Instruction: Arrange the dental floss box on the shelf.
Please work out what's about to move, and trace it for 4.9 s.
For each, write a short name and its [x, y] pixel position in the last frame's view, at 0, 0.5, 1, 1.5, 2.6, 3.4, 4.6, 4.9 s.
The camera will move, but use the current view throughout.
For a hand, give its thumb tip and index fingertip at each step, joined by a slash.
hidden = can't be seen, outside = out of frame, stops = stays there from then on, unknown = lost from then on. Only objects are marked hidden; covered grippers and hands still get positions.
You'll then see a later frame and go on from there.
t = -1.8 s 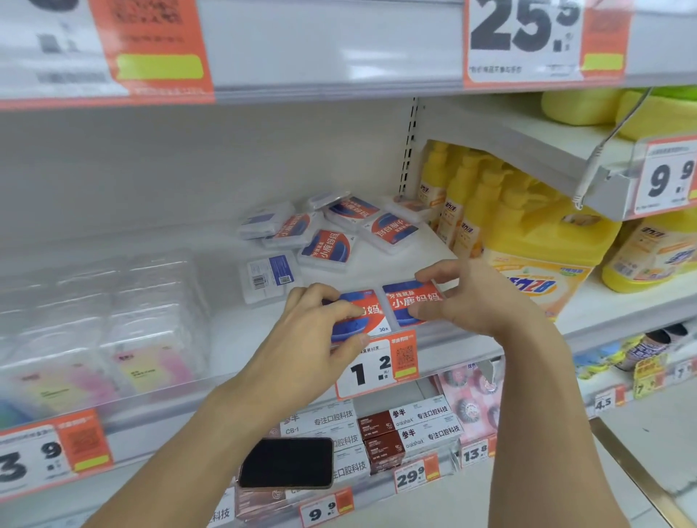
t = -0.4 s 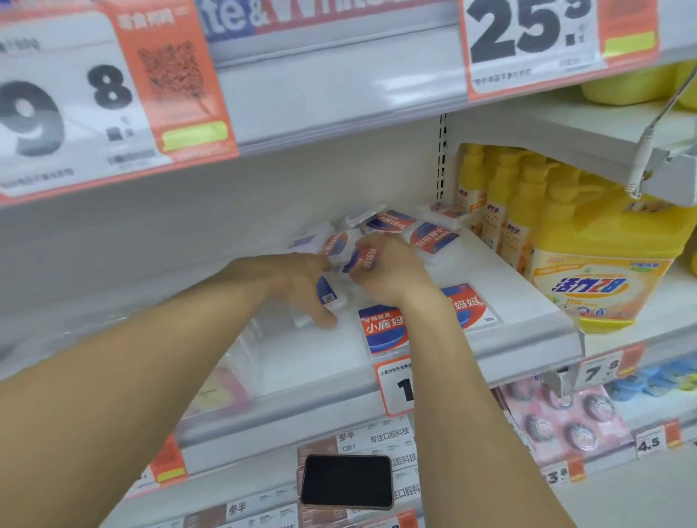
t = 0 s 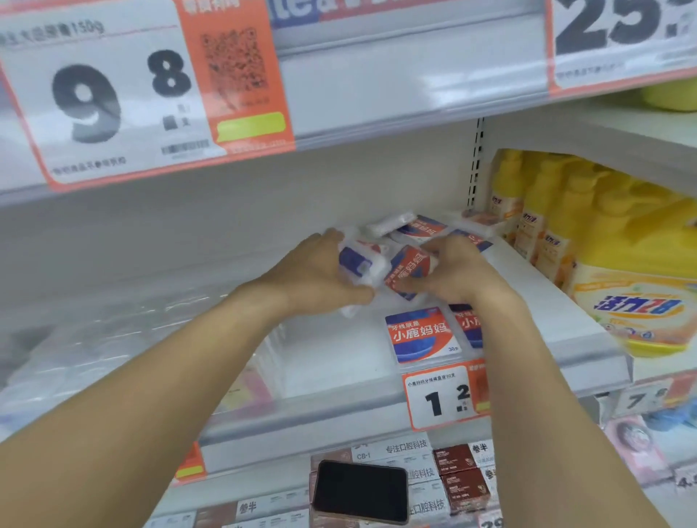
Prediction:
red and blue dental floss box: [360, 263] [405, 265] [396, 283] [389, 285] [403, 292] [395, 291] stops
red and blue dental floss box: [409, 270] [468, 252] [452, 273] [446, 276] [456, 282] stops
red and blue dental floss box: [470, 241] [470, 241] [470, 241] [470, 241] [470, 241] [470, 241] [448, 226] [424, 247]
left hand: [374, 290]/[350, 241] [400, 247]/[388, 252] [412, 294]/[379, 260] [408, 296]/[384, 260] [416, 306]/[400, 275] [410, 306]/[401, 276] [414, 310]/[396, 279] [419, 267]/[366, 230]
right hand: [396, 283]/[411, 264] [472, 229]/[493, 215] [455, 271]/[466, 257] [441, 289]/[451, 257] [450, 275]/[467, 259] [468, 312]/[490, 290] [447, 221]/[463, 214] [431, 238]/[423, 219]

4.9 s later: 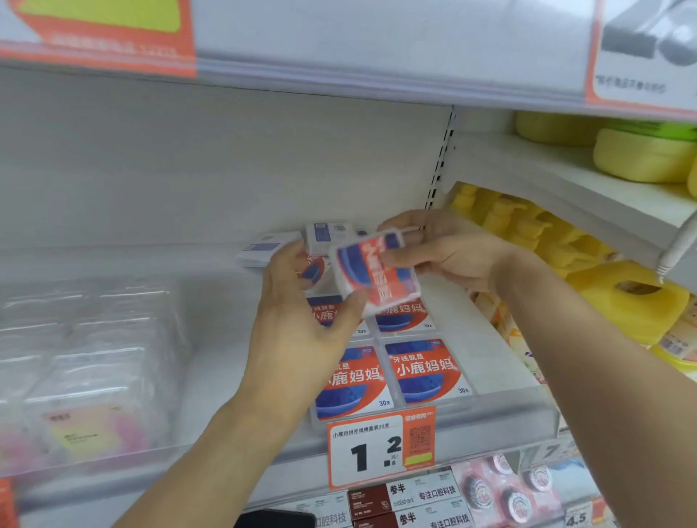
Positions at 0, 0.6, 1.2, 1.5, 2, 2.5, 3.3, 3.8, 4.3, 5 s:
red and blue dental floss box: [376, 272] [344, 319] [341, 312] [348, 347] [352, 369] stops
red and blue dental floss box: hidden [424, 244] [411, 298] [433, 312] [425, 354] stops
red and blue dental floss box: [313, 270] [313, 270] [313, 270] [313, 270] [313, 270] [313, 270] [280, 252] [306, 240] [330, 254] [332, 301]
red and blue dental floss box: [366, 245] [366, 245] [366, 245] [366, 245] [366, 245] [366, 245] [342, 228] [397, 251] [431, 246] [428, 263]
left hand: [365, 293]/[311, 241] [341, 307]/[328, 289] [351, 343]/[327, 295] [357, 388]/[336, 336] [364, 418]/[343, 377] [369, 413]/[367, 347] [280, 265]/[266, 247] [297, 199]/[292, 232] [339, 202]/[347, 205] [351, 289]/[346, 284]
right hand: [383, 261]/[376, 239] [415, 257]/[435, 237] [402, 319]/[416, 285] [452, 306]/[459, 270] [427, 339]/[415, 333] [425, 304]/[433, 272] [336, 251]/[355, 203] [415, 251]/[418, 230] [466, 223]/[463, 211] [455, 252]/[456, 240]

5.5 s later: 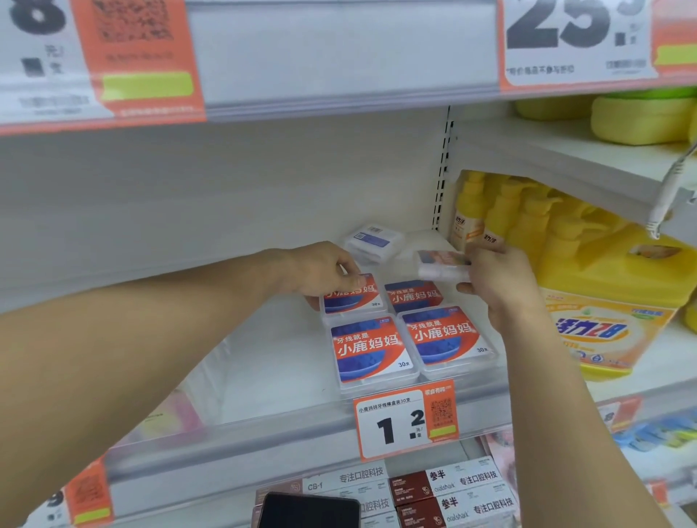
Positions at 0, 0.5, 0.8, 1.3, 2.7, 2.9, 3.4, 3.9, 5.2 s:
red and blue dental floss box: [444, 265] [416, 277] [418, 284] [415, 286] stops
red and blue dental floss box: [374, 240] [374, 240] [374, 240] [374, 240] [348, 230] [355, 263] [368, 302] [367, 330] [374, 335]
red and blue dental floss box: hidden hidden hidden hidden [401, 223] [457, 252] [476, 270] [464, 335] [449, 322]
left hand: [366, 282]/[359, 277] [366, 283]/[360, 277] [367, 284]/[360, 276] [374, 283]/[367, 277] [373, 245]/[343, 217] [341, 203]/[322, 252] [367, 323]/[364, 297] [367, 382]/[355, 336] [388, 379]/[365, 330]
right hand: [473, 257]/[459, 251] [423, 263]/[438, 244] [427, 284]/[427, 261] [429, 283]/[417, 261] [368, 219]/[366, 222] [438, 206]/[437, 212] [424, 281]/[499, 224] [431, 374]/[443, 301] [453, 387]/[445, 301]

